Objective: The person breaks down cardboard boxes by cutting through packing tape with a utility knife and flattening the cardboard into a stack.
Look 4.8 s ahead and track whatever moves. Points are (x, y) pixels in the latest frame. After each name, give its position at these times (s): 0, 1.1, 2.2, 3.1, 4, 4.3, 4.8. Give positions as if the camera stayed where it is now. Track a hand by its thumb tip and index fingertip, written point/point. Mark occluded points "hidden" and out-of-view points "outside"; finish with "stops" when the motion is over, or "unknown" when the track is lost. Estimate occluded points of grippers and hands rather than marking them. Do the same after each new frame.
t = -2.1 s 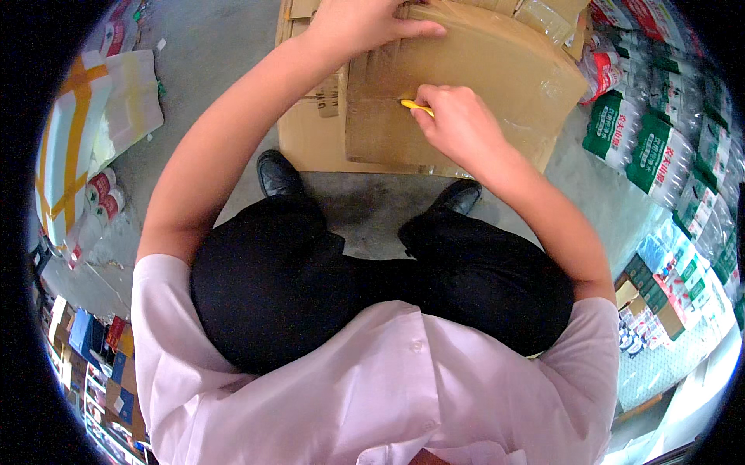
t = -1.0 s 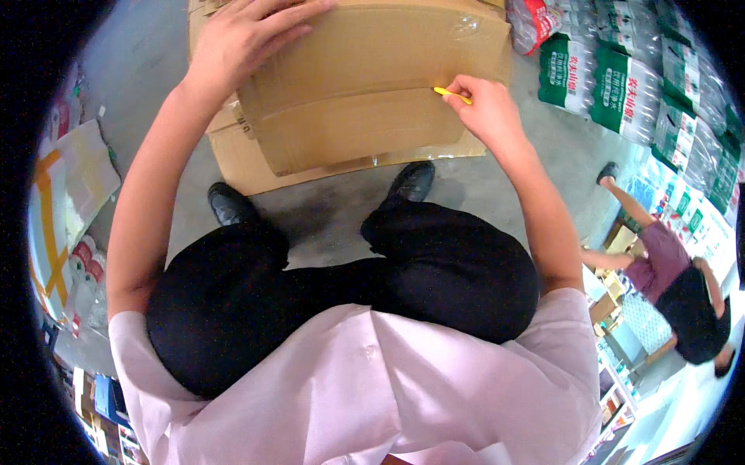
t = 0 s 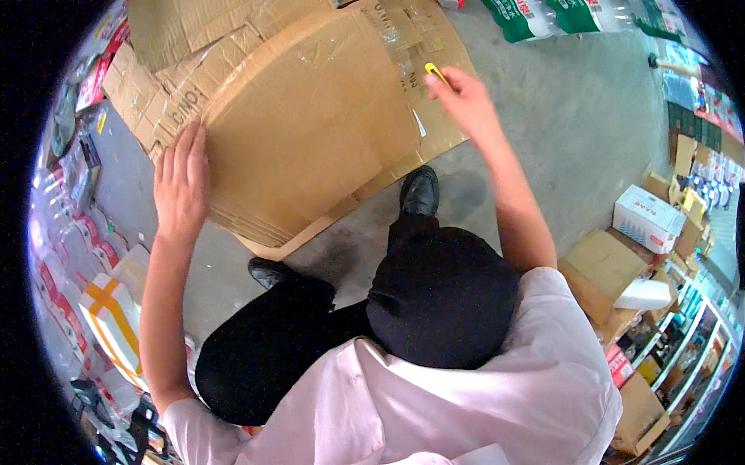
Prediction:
brown cardboard box printed MADE IN CHINA: (309, 122) (310, 119) (317, 118) (321, 130) (330, 119) (331, 117) (318, 113)
yellow utility knife: (438, 74) (386, 97) (379, 92) (381, 107) (382, 108) (379, 113) (412, 122)
left hand: (198, 158)/(206, 126) (338, 133)/(351, 119) (325, 137)/(332, 129) (322, 134)/(344, 123) (366, 130)/(357, 115) (365, 130)/(361, 118) (332, 138)/(363, 122)
right hand: (419, 86)/(427, 82) (366, 111)/(386, 93) (389, 95)/(388, 97) (389, 111)/(386, 109) (394, 111)/(388, 107) (398, 117)/(391, 112) (396, 125)/(406, 111)

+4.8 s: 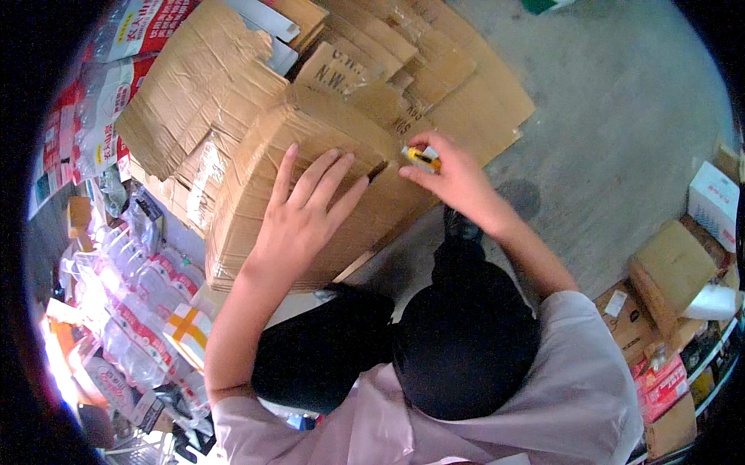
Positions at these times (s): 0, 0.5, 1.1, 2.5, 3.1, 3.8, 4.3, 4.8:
brown cardboard box printed MADE IN CHINA: (312, 188) (304, 204) (317, 200) (221, 178) (209, 198) (190, 212) (179, 196) (183, 199)
yellow utility knife: (424, 159) (449, 191) (476, 199) (155, 117) (160, 113) (270, 156) (282, 165) (285, 187)
left hand: (333, 209)/(361, 183) (257, 265)/(213, 230) (231, 245)/(220, 221) (232, 302)/(206, 297) (254, 216)/(237, 205) (223, 220)/(203, 209) (225, 195)/(204, 177) (251, 207)/(228, 174)
right hand: (404, 169)/(417, 145) (438, 168)/(433, 172) (472, 158)/(458, 170) (167, 143)/(150, 110) (174, 140)/(157, 108) (268, 178)/(277, 149) (281, 181)/(282, 166) (286, 200)/(289, 186)

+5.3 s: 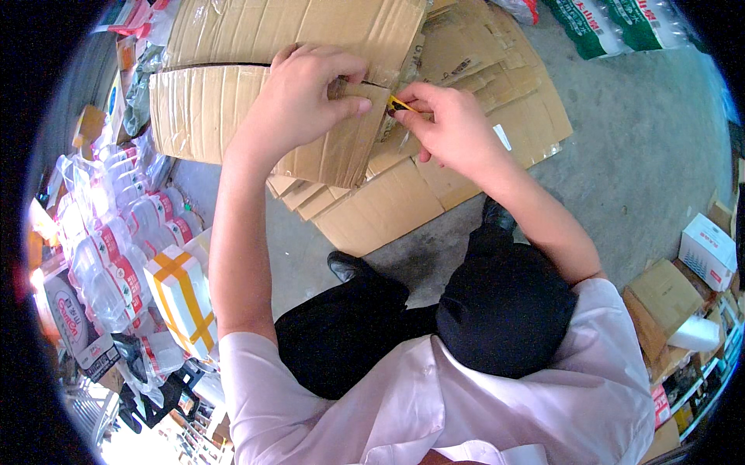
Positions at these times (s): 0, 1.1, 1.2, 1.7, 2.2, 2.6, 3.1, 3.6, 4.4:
brown cardboard box printed MADE IN CHINA: (285, 76) (279, 75) (278, 72) (292, 65) (302, 66) (303, 66) (305, 64) (307, 61) (273, 85)
yellow utility knife: (403, 105) (345, 64) (349, 71) (413, 84) (431, 77) (442, 64) (528, 83) (549, 80) hidden
left hand: (357, 102)/(351, 73) (346, 101)/(332, 73) (350, 87)/(335, 66) (345, 78)/(342, 61) (343, 58)/(338, 64) (343, 61)/(333, 56) (342, 78)/(322, 63) (350, 100)/(323, 59) (353, 166)/(319, 139)
right hand: (399, 115)/(397, 110) (383, 73)/(381, 38) (384, 73)/(383, 34) (427, 89)/(432, 85) (426, 92)/(436, 86) (436, 78)/(445, 72) (524, 90)/(529, 91) (554, 85)/(556, 82) (391, 79)/(339, 21)

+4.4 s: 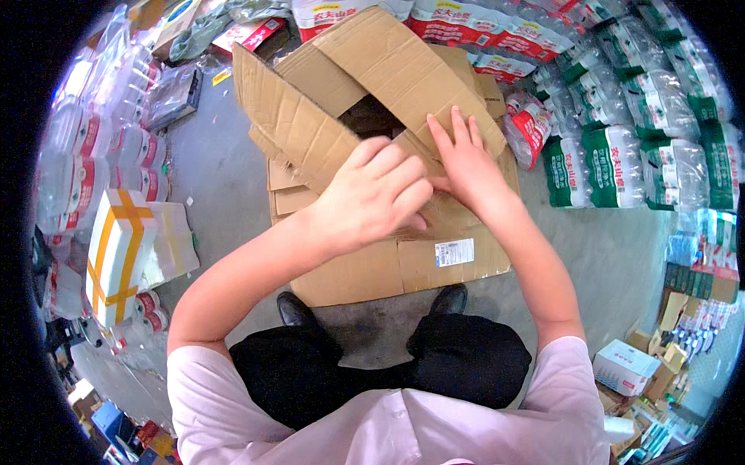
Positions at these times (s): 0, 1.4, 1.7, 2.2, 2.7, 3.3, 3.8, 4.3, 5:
brown cardboard box printed MADE IN CHINA: (372, 128) (356, 145) (355, 155) (363, 150) (371, 150) (339, 144) (339, 146) (364, 137) (416, 148)
left hand: (412, 224)/(412, 193) (297, 266)/(310, 254) (296, 163)/(308, 122) (297, 135)/(334, 78) (277, 74)/(288, 51) (248, 36)/(242, 26) (236, 30)/(232, 26) (139, 14)/outside (258, 211)/(293, 183)
right hand: (436, 175)/(434, 115) (528, 86)/(531, 69) (514, 95)/(505, 82) (524, 115)/(521, 107) (568, 161)/(569, 158) (505, 193)/(497, 169) (430, 198)/(381, 145) (557, 246)/(546, 230) (557, 208)/(563, 194)

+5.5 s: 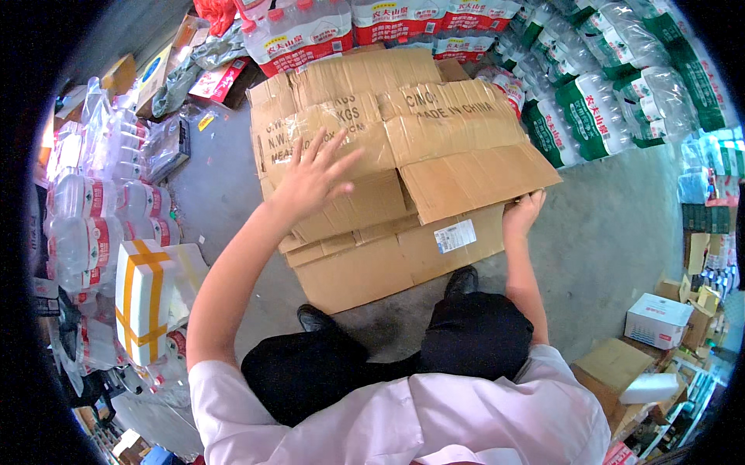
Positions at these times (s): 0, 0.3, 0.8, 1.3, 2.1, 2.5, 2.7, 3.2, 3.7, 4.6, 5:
left hand: (349, 194)/(359, 153) (370, 179)/(378, 143) (368, 181)/(377, 145) (359, 177)/(373, 141) (356, 175)/(375, 140) unknown
right hand: (516, 193)/(520, 179) (508, 200)/(517, 189) (536, 210)/(533, 208) (545, 202)/(548, 193) (553, 220)/(557, 218) (554, 226)/(550, 224) (554, 229)/(552, 225) (552, 229)/(546, 226) (552, 230)/(547, 232) (554, 195)/(551, 188) (552, 197)/(553, 190)

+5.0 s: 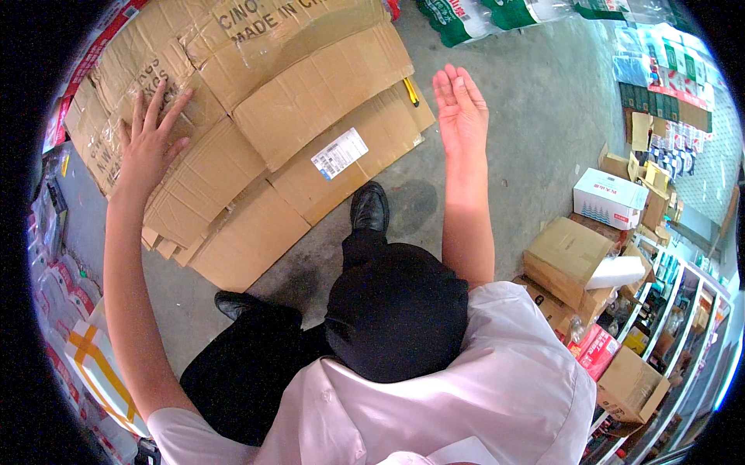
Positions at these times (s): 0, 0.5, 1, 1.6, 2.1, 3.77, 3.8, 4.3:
brown cardboard box printed MADE IN CHINA: (231, 108) (231, 108) (231, 108) (229, 107) (230, 107) (268, 135) (251, 131) (151, 75)
left hand: (172, 141)/(184, 92) (173, 142)/(185, 93) (172, 145)/(185, 93) (176, 145)/(185, 92) (165, 152)/(161, 107) (156, 245)/(156, 228) (141, 239)/(142, 222) (82, 170)/(89, 161)
right hand: (458, 80)/(457, 69) (460, 81)/(457, 77) (510, 90)/(506, 92) (405, 105)/(410, 97) (353, 89)/(339, 89) (427, 140)/(410, 136) (419, 133)/(402, 128) outside

